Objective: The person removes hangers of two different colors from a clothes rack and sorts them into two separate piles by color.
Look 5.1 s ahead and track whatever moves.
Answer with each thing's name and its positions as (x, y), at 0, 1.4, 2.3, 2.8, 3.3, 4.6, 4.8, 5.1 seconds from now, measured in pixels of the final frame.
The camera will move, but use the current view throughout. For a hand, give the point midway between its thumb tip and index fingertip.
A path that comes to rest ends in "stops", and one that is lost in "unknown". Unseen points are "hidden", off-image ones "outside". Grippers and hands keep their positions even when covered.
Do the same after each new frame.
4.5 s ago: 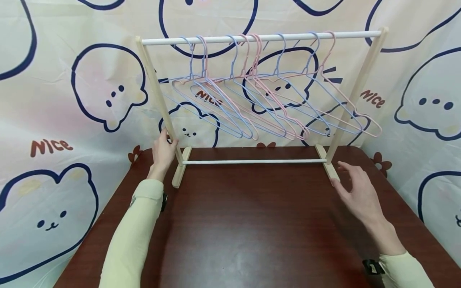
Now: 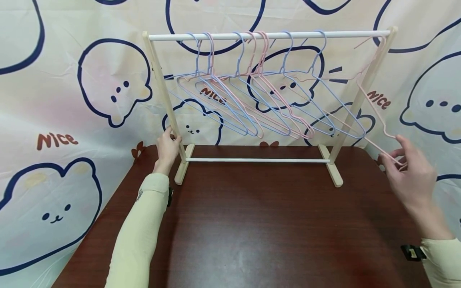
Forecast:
pink wire hanger: (349, 105) (310, 159) (299, 184) (300, 190) (299, 195) stops
right hand: (384, 145) (351, 189) (343, 205) (344, 212) (342, 219) (340, 189) (342, 179) (349, 165)

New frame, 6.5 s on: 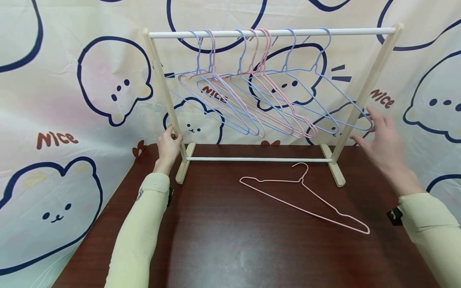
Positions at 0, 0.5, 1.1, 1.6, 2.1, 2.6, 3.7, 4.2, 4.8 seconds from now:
blue wire hanger: (321, 91) (316, 92) (318, 88) (329, 81) (331, 92) (317, 116) (294, 151) (270, 163) (243, 185)
right hand: (355, 122) (350, 116) (354, 116) (362, 119) (368, 131) (356, 151) (328, 175) (308, 188) (284, 202)

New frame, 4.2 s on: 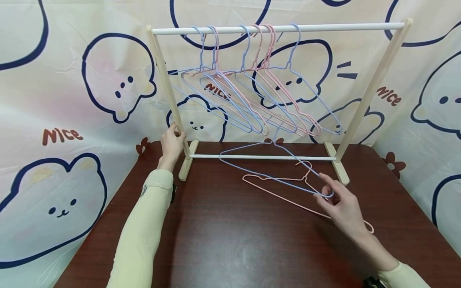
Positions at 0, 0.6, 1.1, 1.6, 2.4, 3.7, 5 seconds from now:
blue wire hanger: (273, 161) (246, 183) (228, 193) (227, 197) stops
right hand: (312, 187) (287, 201) (268, 206) (264, 209) (273, 201) (312, 146) (319, 120)

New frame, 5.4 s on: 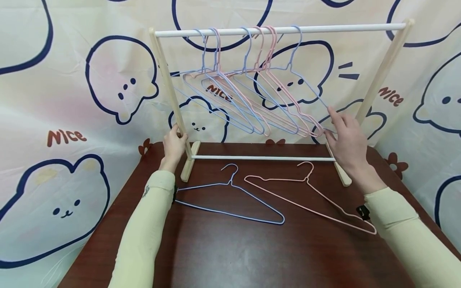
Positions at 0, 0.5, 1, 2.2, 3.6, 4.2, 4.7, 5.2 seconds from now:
blue wire hanger: (294, 92) (296, 92) (301, 87) (316, 92) (276, 150) (247, 170) (232, 184) (225, 197)
right hand: (323, 119) (327, 119) (332, 120) (349, 134) (311, 176) (287, 191) (272, 199) (265, 206)

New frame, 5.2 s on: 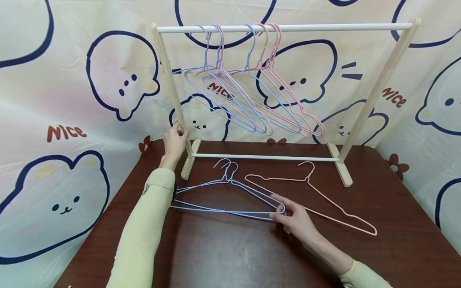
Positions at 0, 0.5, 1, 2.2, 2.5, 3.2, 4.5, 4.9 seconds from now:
right hand: (266, 205) (267, 211) (272, 201) (300, 157) (306, 149) (311, 132) (311, 126) (319, 127)

